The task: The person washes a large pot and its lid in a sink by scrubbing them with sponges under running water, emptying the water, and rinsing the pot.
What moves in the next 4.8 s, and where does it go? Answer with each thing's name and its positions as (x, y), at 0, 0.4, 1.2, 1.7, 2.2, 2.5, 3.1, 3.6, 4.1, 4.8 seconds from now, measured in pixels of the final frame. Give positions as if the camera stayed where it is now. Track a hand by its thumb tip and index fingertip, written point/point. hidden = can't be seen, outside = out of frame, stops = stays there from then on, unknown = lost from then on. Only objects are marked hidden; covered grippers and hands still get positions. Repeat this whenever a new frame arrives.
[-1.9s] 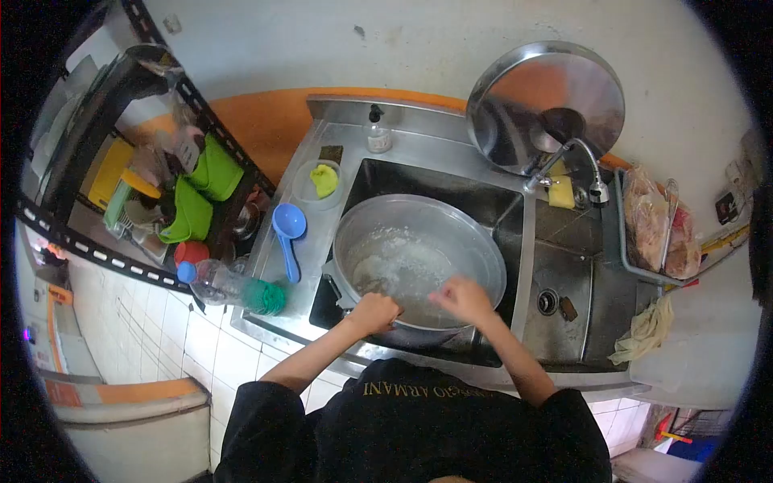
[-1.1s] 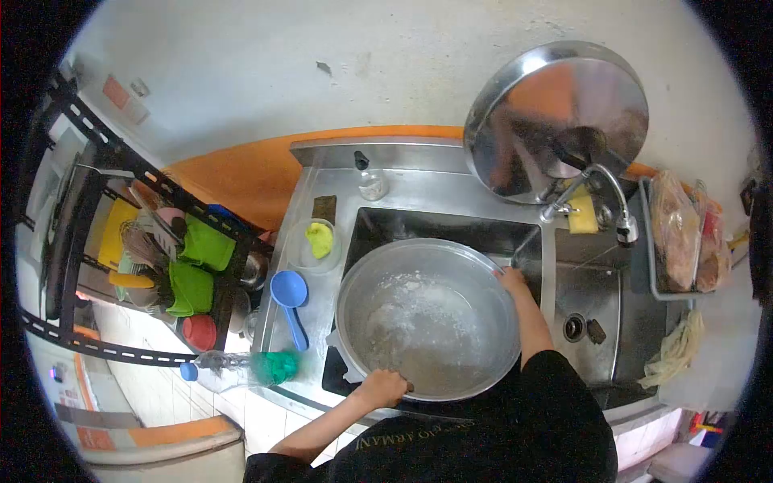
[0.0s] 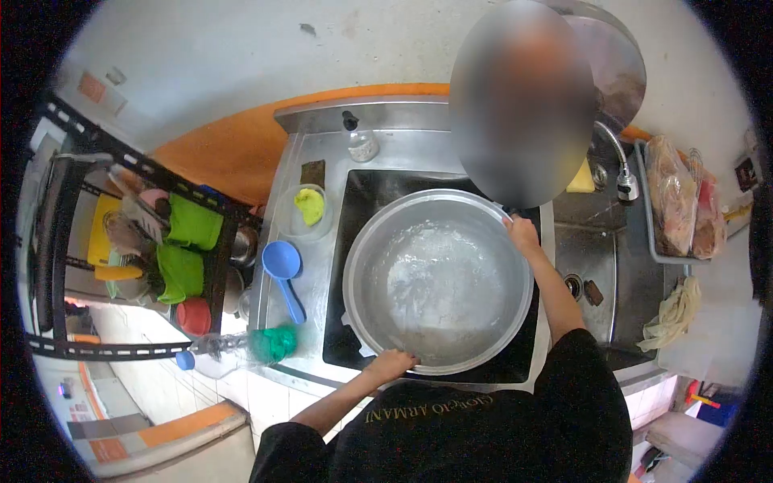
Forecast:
left hand: (408, 365)/(413, 362) (398, 356)/(408, 352) (405, 362)/(418, 356) (428, 379)/(430, 367) (519, 388)/(516, 370) (524, 388)/(514, 366) (526, 383)/(512, 358) (524, 376)/(520, 358) (610, 220)/(604, 220) (563, 320)/(555, 306)
right hand: (503, 220)/(512, 223) (523, 206)/(523, 204) (569, 189)/(574, 178) (534, 342)/(548, 322) (552, 471)/(566, 462) outside outside (560, 471)/(566, 461) (612, 397)/(605, 388) (608, 239)/(600, 235)

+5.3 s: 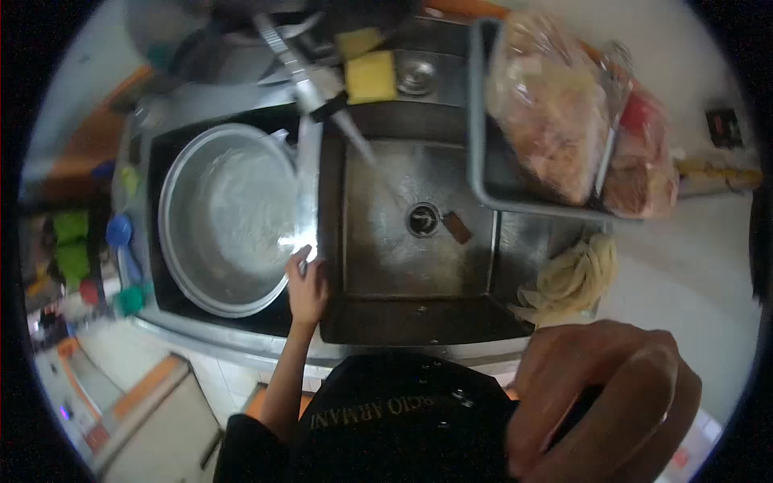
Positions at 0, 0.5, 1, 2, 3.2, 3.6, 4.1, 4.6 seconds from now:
left hand: (317, 277)/(320, 258) (323, 273)/(323, 261) (322, 274)/(324, 263) (325, 273)/(329, 266) (366, 203)/(366, 199) (426, 149)/(407, 157) (402, 179)/(394, 188) (417, 152)/(398, 183)
right hand: outside (595, 390)/(564, 372) (578, 399)/(553, 395) (385, 202)/(388, 201) (398, 193)/(388, 191) (479, 325)/(480, 320) (468, 343)/(475, 337) (469, 342)/(475, 337)

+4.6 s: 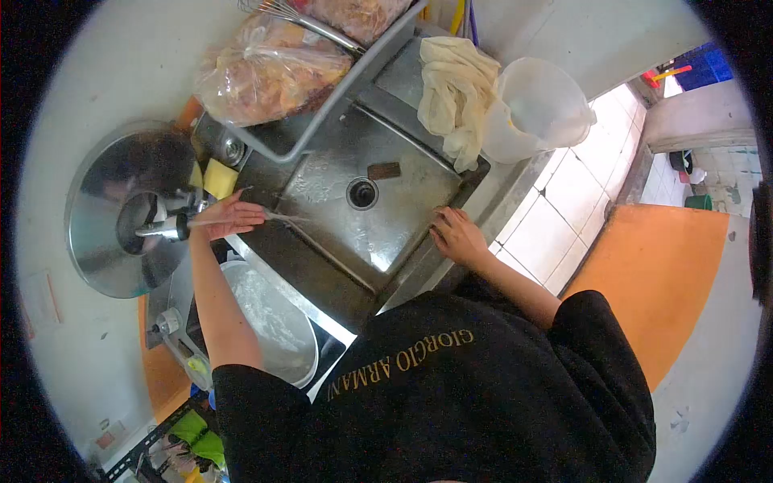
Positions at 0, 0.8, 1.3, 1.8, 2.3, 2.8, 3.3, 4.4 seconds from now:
left hand: (241, 191)/(260, 211) (249, 196)/(256, 205) (253, 200)/(260, 206) (250, 191)/(250, 202) (258, 198)/(263, 203) (352, 244)/(351, 228) (377, 249)/(374, 237) (473, 135)/(475, 112)
right hand: (435, 234)/(437, 225) (435, 231)/(439, 224) (435, 233)/(437, 224) (434, 232)/(436, 223) (435, 232)/(437, 220) (436, 229)/(440, 221) (437, 230)/(439, 220) (413, 219)/(410, 213)

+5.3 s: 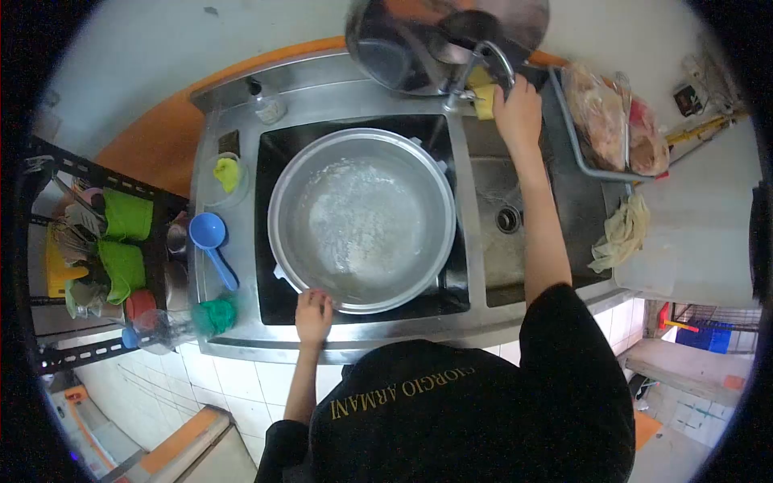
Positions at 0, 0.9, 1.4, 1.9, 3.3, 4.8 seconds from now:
chrome gooseneck faucet: (490, 60) (455, 62) stops
brown scouring pad: hidden hidden (524, 196) (532, 226) (343, 267) (327, 199)
left hand: (329, 300)/(325, 298) (328, 298)/(323, 298) (323, 294)/(318, 288) (317, 294)/(304, 280) (277, 239)/(271, 237) (276, 236)/(269, 235)
right hand: (494, 87)/(514, 76) (476, 96)/(469, 97) (516, 190)/(517, 184) (528, 224)/(532, 216) (337, 263)/(325, 259) (324, 209)/(319, 193)

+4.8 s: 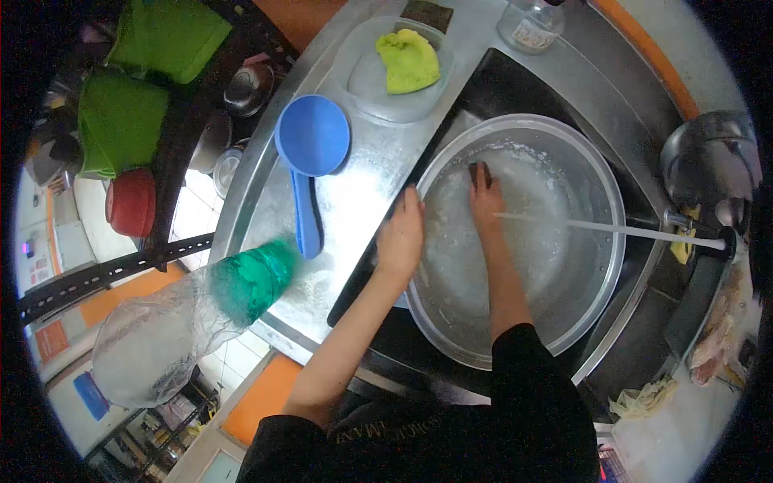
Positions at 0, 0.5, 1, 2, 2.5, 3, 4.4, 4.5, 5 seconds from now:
brown scouring pad: (479, 174) (481, 178) (503, 187) (556, 250) (505, 166) (539, 192) (485, 158) (443, 192) (449, 182)
right hand: (472, 185)/(481, 163) (478, 195)/(480, 174) (495, 203)/(504, 183) (545, 250)/(560, 246) (511, 170)/(515, 164) (535, 172)/(546, 173) (481, 164)/(497, 154) (442, 188)/(452, 171) (450, 186)/(458, 178)

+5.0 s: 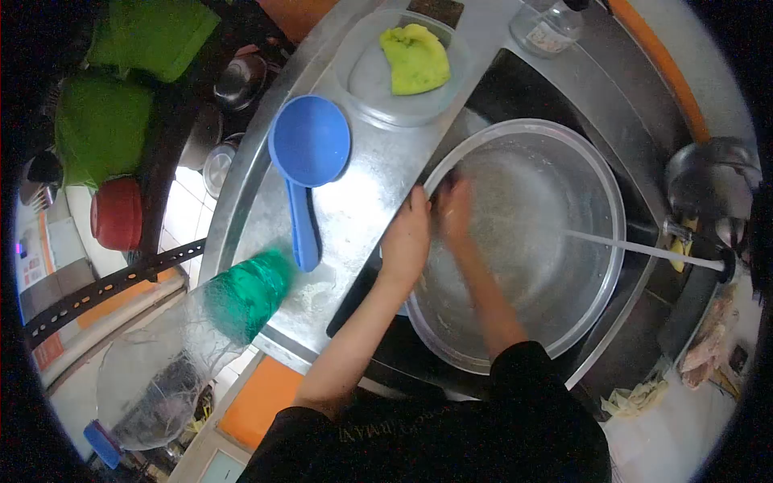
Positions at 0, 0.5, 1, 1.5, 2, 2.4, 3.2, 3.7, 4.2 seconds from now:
brown scouring pad: (449, 184) (528, 211) (441, 239) (443, 261) (442, 269) hidden hidden hidden hidden
left hand: (425, 206)/(417, 203) (427, 207)/(416, 200) (428, 204)/(416, 197) (429, 207)/(418, 200) (428, 206)/(417, 201) (434, 216)/(428, 200) (419, 209)/(411, 185) (419, 202)/(410, 180) (437, 193)/(425, 173)
right hand: (451, 189)/(459, 179) (518, 214)/(524, 207) (435, 256)/(430, 244) (439, 270)/(435, 259) (434, 282)/(431, 271) (429, 222)/(435, 213) (447, 289)/(441, 278) (451, 285)/(449, 273) (445, 251)/(443, 239)

